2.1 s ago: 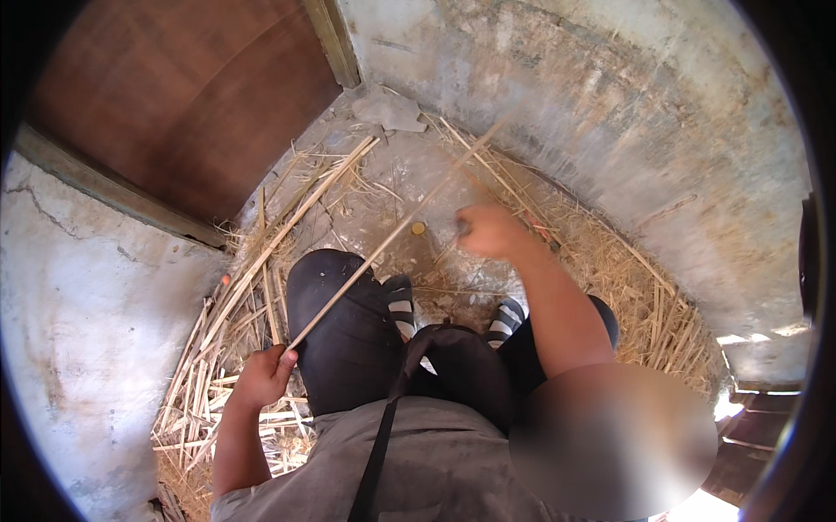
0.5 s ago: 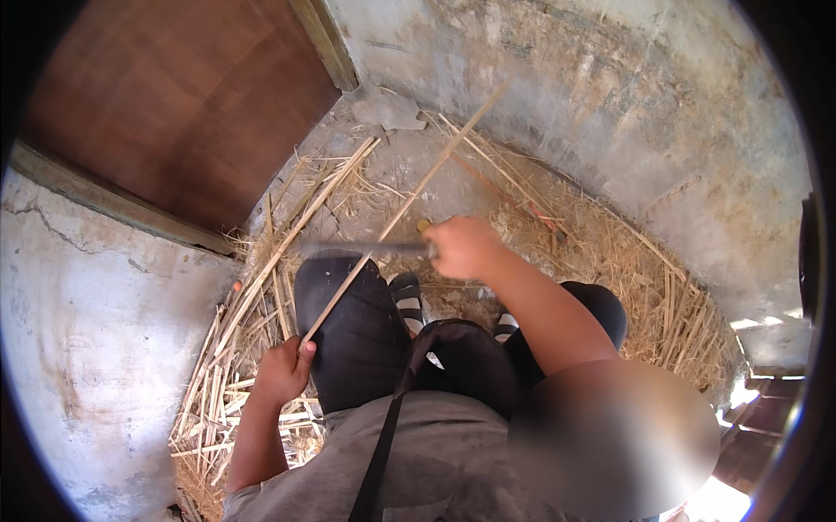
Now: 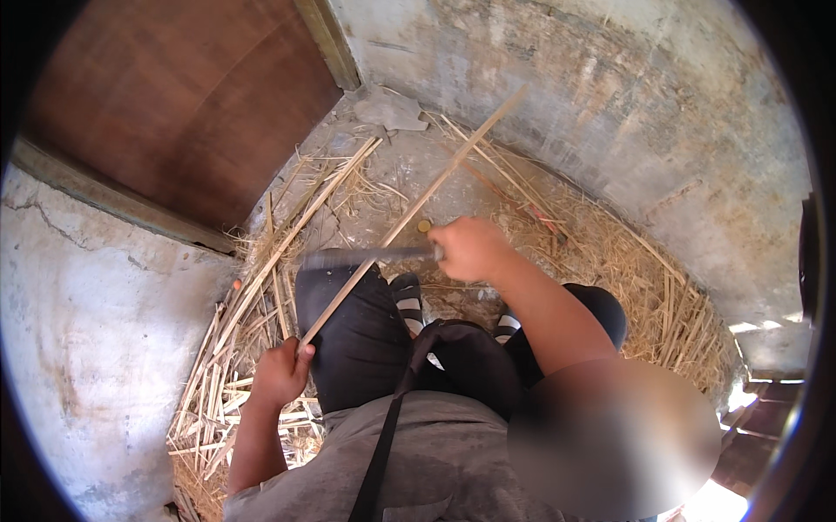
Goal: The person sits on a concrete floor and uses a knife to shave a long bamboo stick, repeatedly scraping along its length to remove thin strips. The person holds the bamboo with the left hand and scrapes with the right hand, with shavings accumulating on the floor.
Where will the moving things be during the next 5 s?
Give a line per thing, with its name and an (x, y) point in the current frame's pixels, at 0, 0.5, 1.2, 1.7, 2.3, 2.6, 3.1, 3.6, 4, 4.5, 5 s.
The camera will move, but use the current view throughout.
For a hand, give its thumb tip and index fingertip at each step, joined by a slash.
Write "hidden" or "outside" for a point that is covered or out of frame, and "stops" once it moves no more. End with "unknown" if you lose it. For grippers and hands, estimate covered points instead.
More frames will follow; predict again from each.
long bamboo strip: (410, 213) (406, 214) (406, 216) (407, 215) (410, 209) (399, 205) (399, 217) (407, 226) (403, 227) (418, 224) (424, 242)
long-bladed knife: (375, 256) (368, 278) (413, 199) (414, 199) (381, 236) (435, 171) (416, 198) (466, 167) (447, 174) (365, 283) (380, 266)
left hand: (313, 346)/(296, 360) (316, 352)/(298, 365) (311, 348)/(298, 360) (311, 346)/(296, 357) (314, 346)/(298, 359) (304, 347)/(291, 359) (305, 352)/(287, 363) (305, 357)/(286, 367) (304, 353)/(291, 367) (309, 365)/(294, 374) (309, 363)/(289, 372)
right hand: (450, 262)/(444, 247) (439, 277)/(439, 258) (469, 233)/(467, 219) (472, 236)/(470, 223) (449, 257)/(444, 239) (482, 216)/(481, 203) (471, 230)/(464, 216) (494, 209)/(492, 196) (487, 217)/(488, 200) (455, 272)/(440, 256) (457, 266)/(453, 236)

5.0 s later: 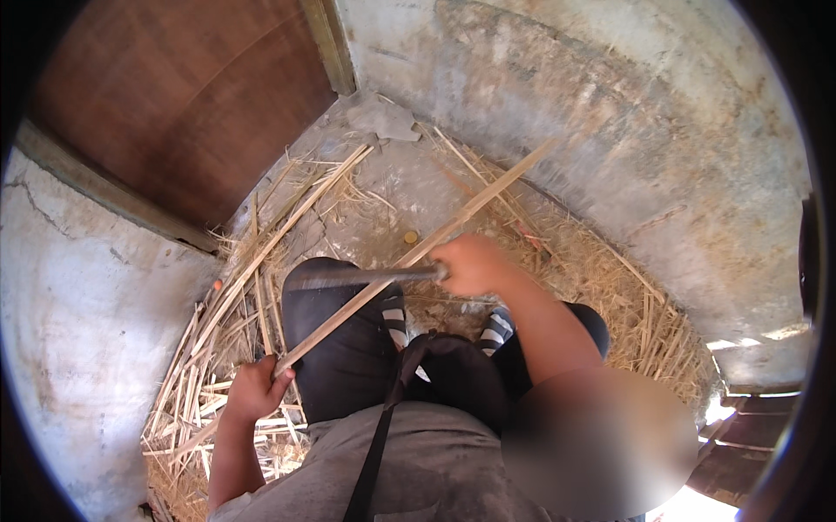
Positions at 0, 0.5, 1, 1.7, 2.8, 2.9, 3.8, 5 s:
long bamboo strip: (414, 254) (398, 226) (378, 217) (408, 221) (402, 227) (408, 230) (403, 238) (404, 231)
long-bladed knife: (370, 277) (440, 182) (380, 233) (414, 214) (380, 241) (369, 255) (372, 264) (436, 208)
left hand: (296, 371)/(274, 379) (296, 372)/(282, 379) (291, 364)/(283, 368) (291, 355)/(279, 365) (288, 356)/(276, 371) (287, 355)/(275, 369) (271, 364)/(266, 377) (285, 347)/(285, 353)
right hand: (446, 279)/(443, 250) (472, 236)/(487, 215) (442, 260)/(453, 244) (458, 252)/(458, 239) (452, 261)/(446, 242) (448, 263)/(440, 243) (444, 272)/(442, 258) (461, 246)/(462, 226)

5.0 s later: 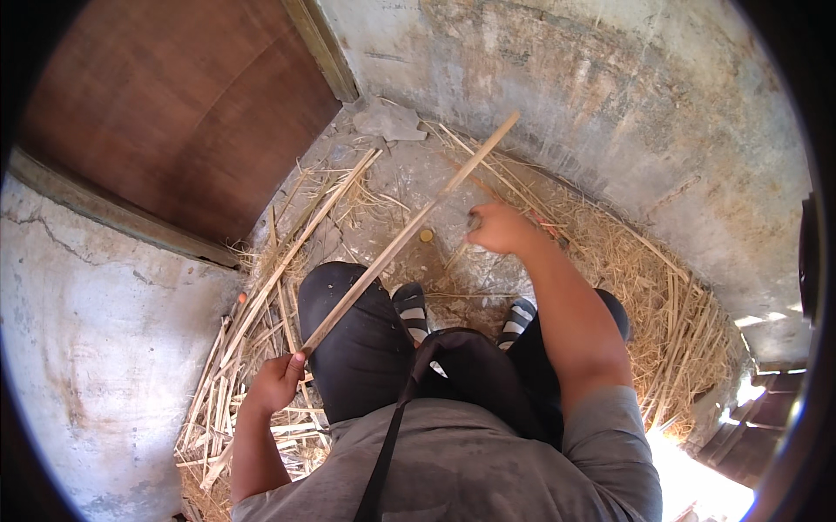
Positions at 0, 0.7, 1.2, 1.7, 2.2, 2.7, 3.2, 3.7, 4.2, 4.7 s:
long bamboo strip: (410, 230) (409, 227) (415, 228) (405, 221) (407, 223) (390, 209) (411, 217) stops
long-bladed knife: (440, 204) (436, 215) (453, 187) (389, 233) (422, 206) (392, 208) (428, 203) (455, 178) (396, 222) (440, 188)
left hand: (302, 352)/(305, 358) (319, 348)/(307, 364) (312, 346)/(303, 364) (311, 340)/(308, 360) (310, 344)/(303, 366) (307, 341)/(310, 375) (312, 344)/(312, 361) (309, 343)/(309, 369) (310, 338)/(308, 370) (312, 346)/(309, 367)
right hand: (468, 239)/(469, 219) (465, 238)/(464, 224) (477, 230)/(477, 216) (453, 262)/(450, 246) (465, 237)/(460, 222) (445, 249)/(448, 232) (460, 230)/(456, 216) (476, 217)/(478, 206) (460, 246)/(457, 238) (472, 226)/(471, 212)

